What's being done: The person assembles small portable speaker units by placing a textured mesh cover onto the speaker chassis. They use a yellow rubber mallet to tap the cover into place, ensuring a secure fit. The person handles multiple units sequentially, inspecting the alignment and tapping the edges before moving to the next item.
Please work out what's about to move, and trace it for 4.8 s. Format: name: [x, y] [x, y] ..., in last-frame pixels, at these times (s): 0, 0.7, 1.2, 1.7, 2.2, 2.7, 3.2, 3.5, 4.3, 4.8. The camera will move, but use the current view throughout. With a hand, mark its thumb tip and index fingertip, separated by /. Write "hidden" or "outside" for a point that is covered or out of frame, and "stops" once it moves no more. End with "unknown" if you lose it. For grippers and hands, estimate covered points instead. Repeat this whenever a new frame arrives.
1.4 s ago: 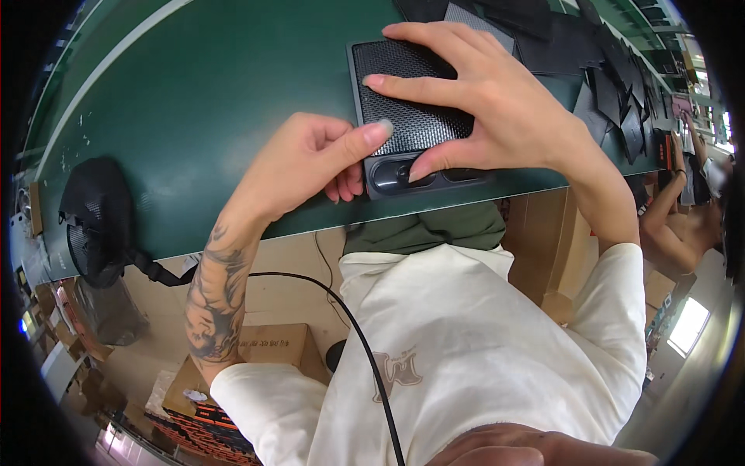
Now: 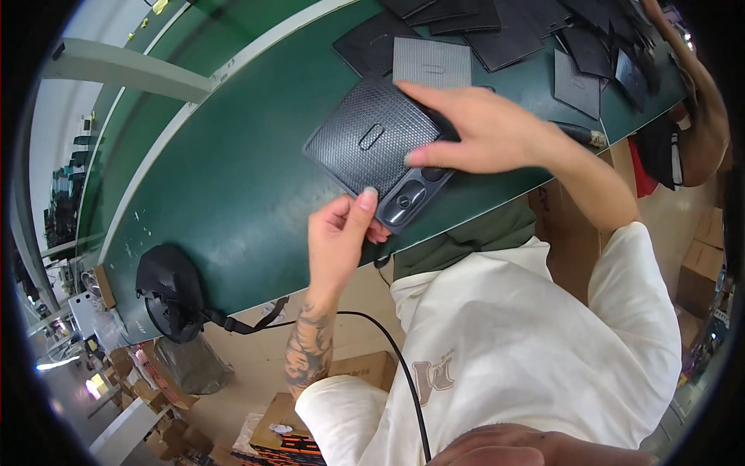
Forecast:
black portable speaker with mesh front: [382, 151] [360, 161] [364, 159] [367, 161] [367, 158] [365, 161] [365, 153] [367, 185] [349, 171] [348, 177]
yellow-tipped rubber mallet: [573, 133] [573, 133] [573, 133] [573, 133] [573, 133] [573, 133] [573, 133] [573, 133] [478, 38] [311, 111]
left hand: [366, 191]/[375, 222] [320, 261]/[248, 213] [351, 224]/[266, 167] [346, 223]/[264, 156] [354, 224]/[280, 154] [360, 219]/[311, 162] [351, 208]/[312, 158] [331, 214]/[293, 172] [293, 187]/[285, 158] [299, 185]/[291, 158]
right hand: [415, 148]/[399, 81] [410, 189]/[401, 91] [394, 192]/[406, 85] [397, 201]/[407, 87] [394, 184]/[408, 73] [396, 184]/[410, 70] [392, 165]/[388, 67] [390, 178]/[380, 120] [499, 75]/[478, 50] [354, 110]/[350, 99]

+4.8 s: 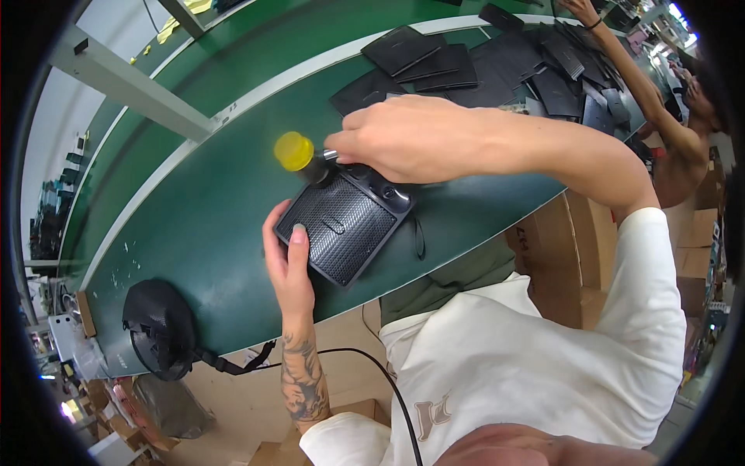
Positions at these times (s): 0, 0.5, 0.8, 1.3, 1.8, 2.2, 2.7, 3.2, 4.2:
black portable speaker with mesh front: [343, 221] [328, 215] [338, 204] [337, 235] [345, 237] [341, 231] [348, 226] [328, 228] [304, 10]
yellow-tipped rubber mallet: [320, 157] [353, 221] [362, 259] [333, 224] [302, 237] [287, 210] [346, 184] [460, 183] [467, 209]
left hand: [297, 227]/[288, 203] [300, 221]/[292, 199] [302, 215]/[297, 195] [351, 274]/[275, 233] [356, 264]/[295, 227] [348, 264]/[280, 231] [360, 281]/[299, 215] [313, 216]/[267, 153] [301, 11]/outside
right hand: [354, 159]/[349, 149] [397, 229]/[367, 214] [402, 251]/[363, 241] [377, 228]/[343, 220] [350, 225]/[312, 217] [338, 205]/[325, 197] [397, 181]/[391, 173] [481, 200]/[458, 188] [487, 233]/[468, 202]

